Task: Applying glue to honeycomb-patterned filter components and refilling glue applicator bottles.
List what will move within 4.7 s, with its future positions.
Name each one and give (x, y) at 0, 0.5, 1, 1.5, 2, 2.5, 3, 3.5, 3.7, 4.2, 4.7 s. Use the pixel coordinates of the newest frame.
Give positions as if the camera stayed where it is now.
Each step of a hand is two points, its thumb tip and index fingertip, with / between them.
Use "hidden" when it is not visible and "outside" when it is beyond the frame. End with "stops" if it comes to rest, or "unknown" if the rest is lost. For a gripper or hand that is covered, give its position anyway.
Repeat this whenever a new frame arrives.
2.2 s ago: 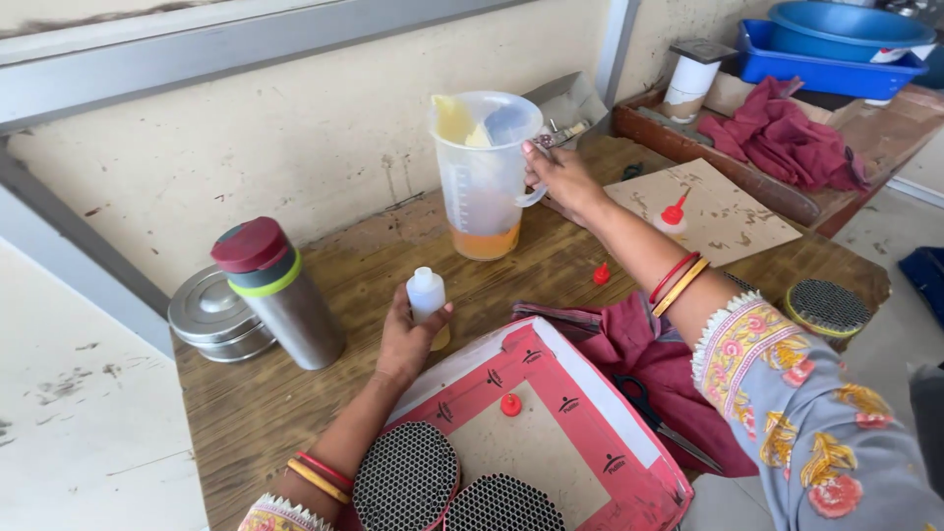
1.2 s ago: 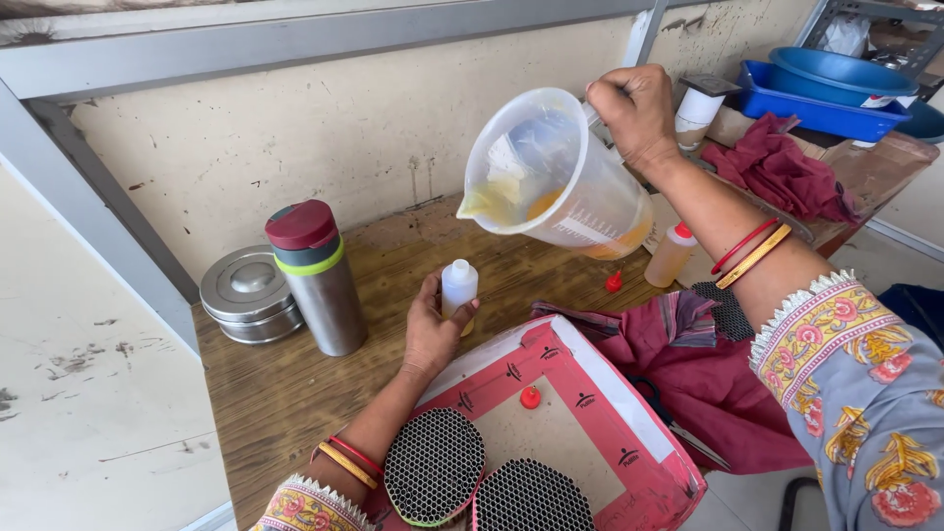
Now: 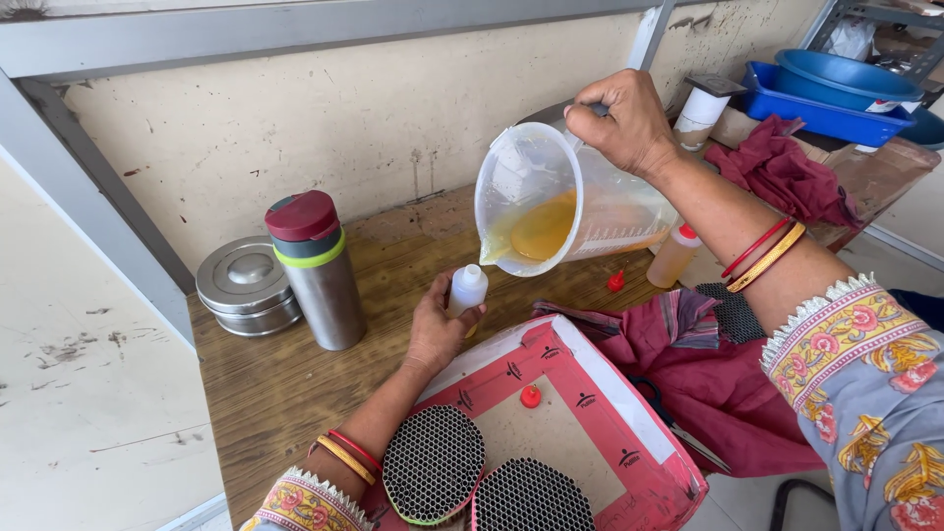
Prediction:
right hand: (572, 112)/(594, 125) (562, 114)/(580, 124) (559, 111)/(573, 122) (559, 106)/(574, 118) (558, 104)/(573, 115) (557, 102)/(571, 115) (553, 102)/(564, 111) (553, 103)/(562, 112) (553, 104)/(564, 113) (552, 108)/(566, 119) (552, 114)/(565, 123)

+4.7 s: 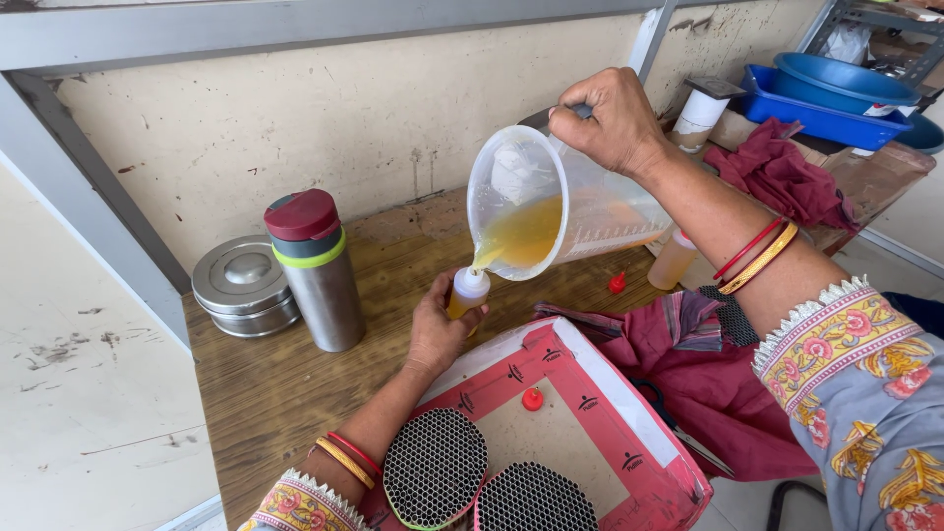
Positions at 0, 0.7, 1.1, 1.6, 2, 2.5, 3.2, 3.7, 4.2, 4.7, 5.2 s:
translucent plastic measuring jug: (562, 204) (560, 210) (560, 211) (542, 226) (527, 208) (471, 210) stops
translucent glue squeeze bottle: (469, 296) (464, 295) (461, 292) (450, 281) (443, 280) (436, 299) (407, 310) (428, 306) (437, 299) (426, 296) (424, 293)
stained cardboard sheet: hidden (730, 229) (730, 229) (730, 229) (730, 229) (730, 229) (680, 235) (688, 240) (767, 200) (514, 139) (477, 149)
left hand: (485, 309)/(466, 272) (482, 305)/(464, 269) (479, 301)/(459, 264) (466, 289)/(442, 255) (459, 288)/(434, 255) (448, 309)/(426, 275) (417, 317)/(396, 290) (439, 316)/(415, 284) (445, 309)/(423, 275) (442, 304)/(418, 268) (440, 300)/(415, 262)
right hand: (558, 115)/(570, 124) (572, 125)/(583, 136) (582, 129)/(594, 144) (590, 145)/(583, 165) (602, 147)/(594, 168) (647, 129)/(650, 121) (727, 281)/(786, 244) (737, 269)/(789, 250) (869, 196)/(874, 199) (601, 189)/(591, 175) (554, 414)/(545, 387)

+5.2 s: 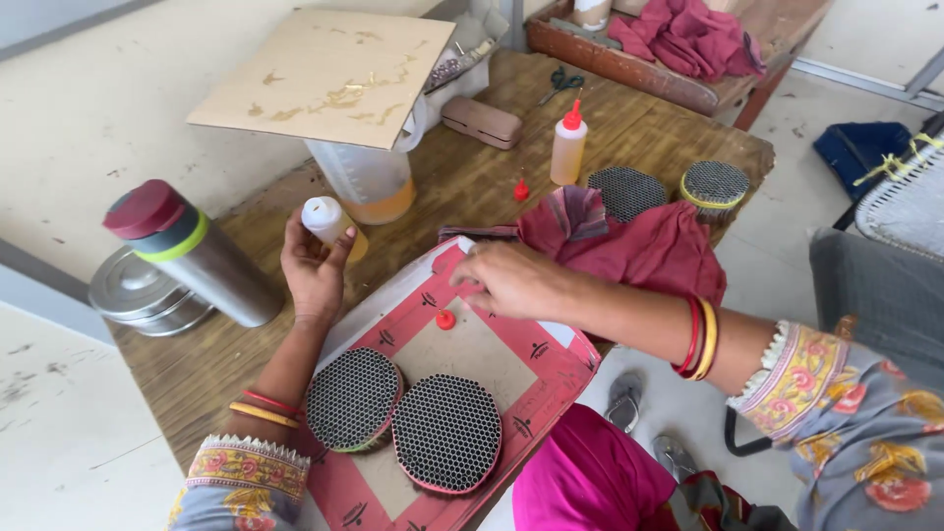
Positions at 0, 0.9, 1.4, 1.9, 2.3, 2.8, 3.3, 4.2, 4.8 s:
translucent glue squeeze bottle: (335, 230) outside outside outside outside outside outside outside outside
red nozzle cap: (445, 319) outside outside outside outside outside (713, 523) outside (581, 530)
honeycomb filter with pink band: (447, 434) (447, 434) (447, 434) (447, 434) (447, 434) (447, 434) (447, 434) (447, 434) (687, 479)
left hand: (350, 232)/(318, 204) outside/(711, 511) outside outside outside outside outside/(707, 490) outside outside/(498, 523)
right hand: (465, 300)/(454, 281) outside outside outside outside outside outside/(689, 527) outside/(547, 530) outside/(700, 386)

